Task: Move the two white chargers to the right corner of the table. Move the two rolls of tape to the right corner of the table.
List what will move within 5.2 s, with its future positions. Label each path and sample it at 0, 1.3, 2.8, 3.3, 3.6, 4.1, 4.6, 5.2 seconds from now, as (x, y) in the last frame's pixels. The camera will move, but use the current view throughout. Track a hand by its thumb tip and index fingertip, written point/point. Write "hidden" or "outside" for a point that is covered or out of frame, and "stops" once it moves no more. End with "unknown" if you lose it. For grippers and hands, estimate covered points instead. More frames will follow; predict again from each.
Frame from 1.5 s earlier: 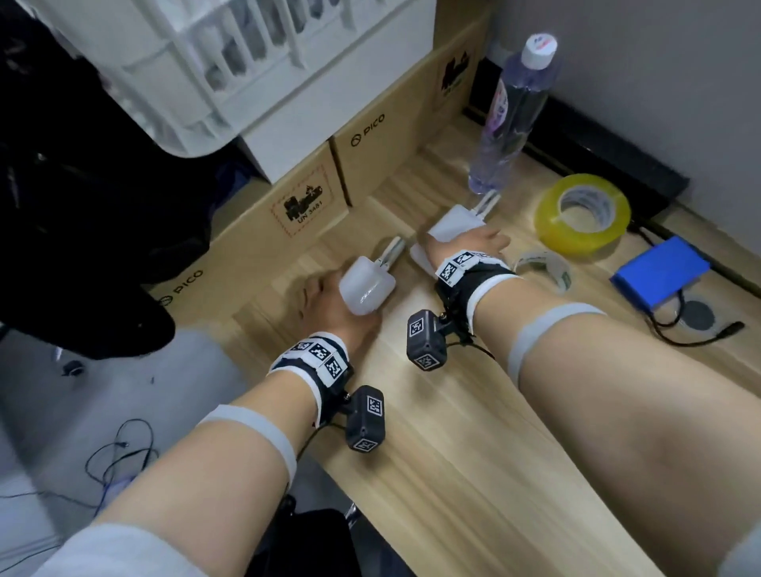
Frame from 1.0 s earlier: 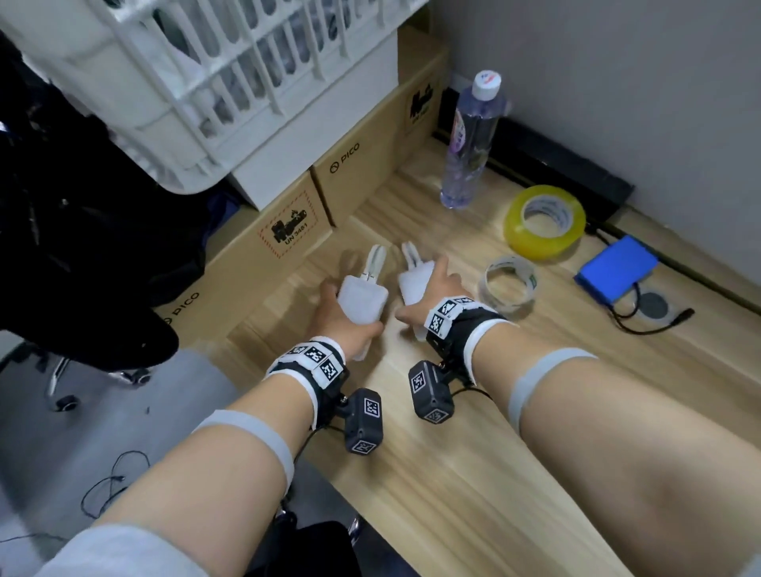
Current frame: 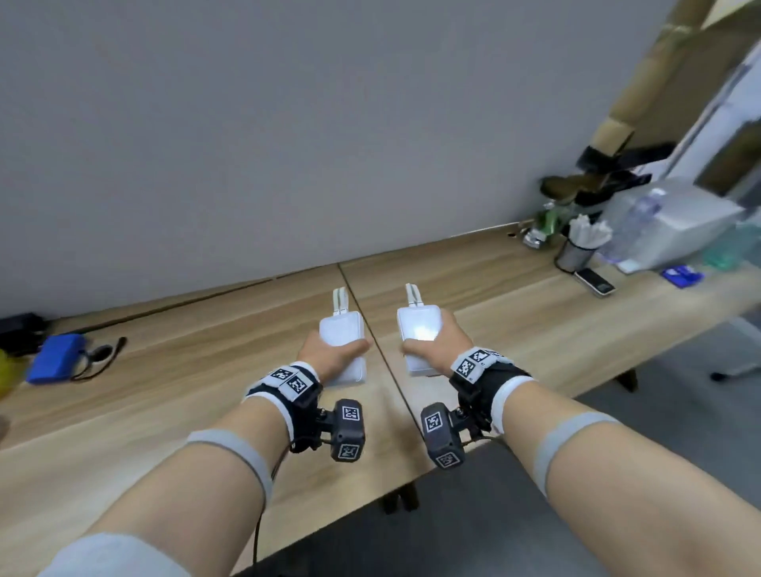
white charger with cable loop: (344, 344) (658, 282) (643, 297) stops
white charger with cable loop: (420, 335) (741, 298) (669, 289) stops
left hand: (373, 341)/(348, 340) (678, 275)/(635, 279) (647, 299)/(633, 300) (647, 307)/(645, 308) (595, 337)/(592, 335) (417, 420)/(413, 416) (172, 424)/(178, 419) outside
right hand: (398, 346)/(424, 316) (736, 294)/(736, 290) (677, 285)/(675, 277) (662, 281)/(658, 279) (612, 297)/(614, 298) (470, 326)/(469, 331) (289, 351)/(278, 353) (109, 378)/(104, 381)

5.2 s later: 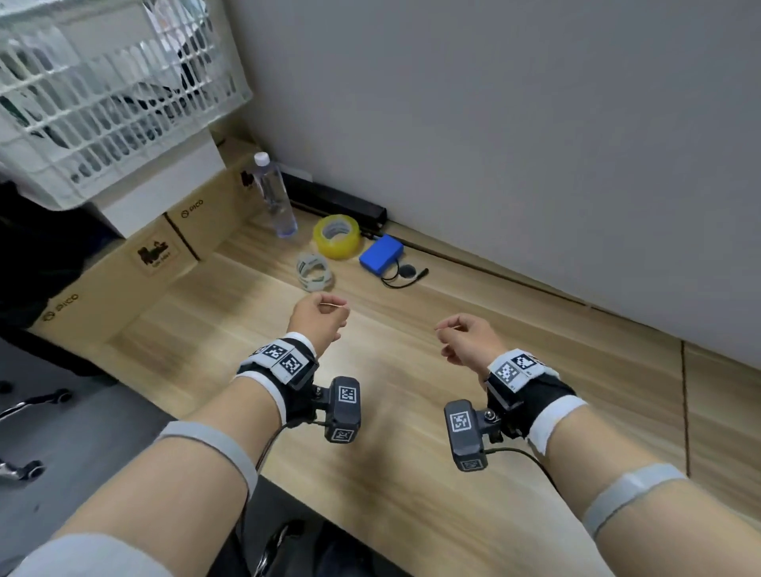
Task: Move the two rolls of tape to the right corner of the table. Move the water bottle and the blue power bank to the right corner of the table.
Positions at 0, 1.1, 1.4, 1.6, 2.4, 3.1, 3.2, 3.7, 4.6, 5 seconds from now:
small clear tape roll: (314, 272) (306, 268) (301, 274) (329, 275) outside outside outside outside outside outside
yellow tape roll: (337, 236) (334, 234) (327, 251) (365, 258) outside outside outside outside outside outside
left hand: (345, 310)/(344, 306) (313, 275)/(305, 252) (312, 280)/(301, 261) (338, 284)/(327, 260) outside outside outside outside outside outside
right hand: (439, 332)/(436, 332) (321, 258)/(333, 247) (318, 264)/(331, 260) (355, 275)/(367, 267) outside outside outside outside outside outside

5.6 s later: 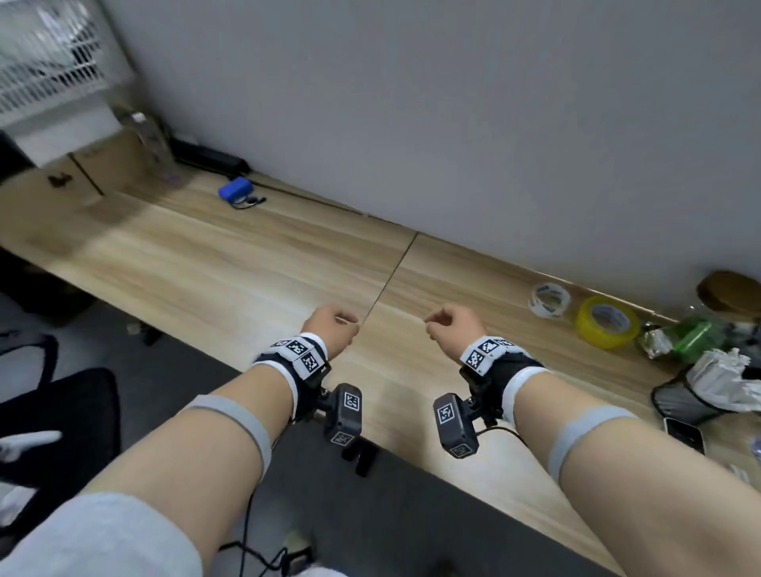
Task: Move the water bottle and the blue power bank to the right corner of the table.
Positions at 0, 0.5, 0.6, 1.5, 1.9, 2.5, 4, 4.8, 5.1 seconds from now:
clear water bottle with white cap: (155, 145) (155, 145) (155, 145) (155, 145) (155, 145) (163, 147) (389, 290) (559, 304) (565, 316)
blue power bank with black cable: (235, 189) (235, 189) (235, 189) (235, 189) (235, 189) (234, 187) (446, 397) (708, 324) (667, 353)
left hand: (358, 326)/(359, 325) (144, 287)/(148, 283) (130, 282)/(135, 279) (146, 192)/(143, 188) (168, 169)/(151, 163) (176, 161)/(167, 161) (394, 320)/(407, 294) (565, 334)/(558, 306) (572, 341)/(561, 315)
right hand: (427, 327)/(424, 327) (232, 282)/(219, 283) (224, 275)/(209, 275) (208, 211)/(217, 210) (209, 185)/(237, 190) (217, 191)/(243, 194) (459, 397)/(450, 418) (730, 330)/(706, 339) (674, 363)/(679, 355)

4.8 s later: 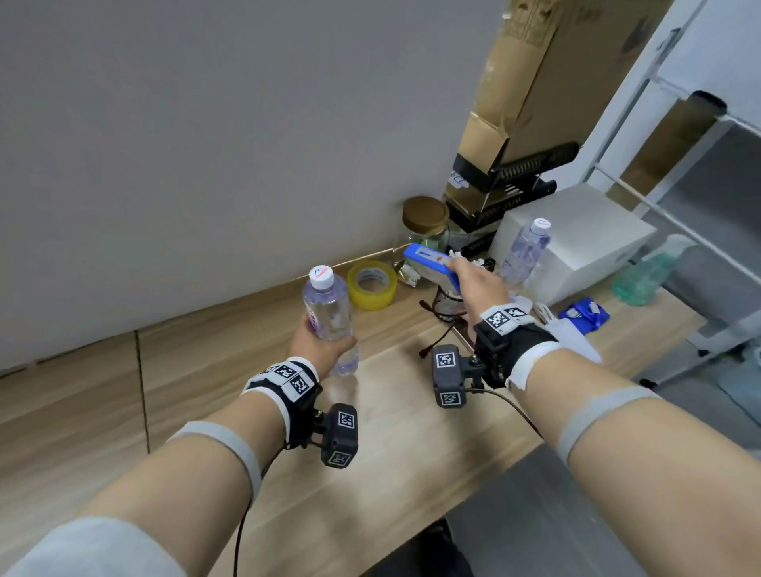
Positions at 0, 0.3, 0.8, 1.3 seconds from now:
clear water bottle with white cap: (331, 320) (342, 320) stops
blue power bank with black cable: (433, 267) (421, 291) (410, 333) (414, 324)
left hand: (355, 341)/(330, 317) (364, 335)/(338, 318) (375, 328)/(346, 329) (358, 335)/(324, 323)
right hand: (447, 263)/(440, 278) (431, 296)/(428, 285) (425, 356)/(427, 330) (416, 344)/(431, 321)

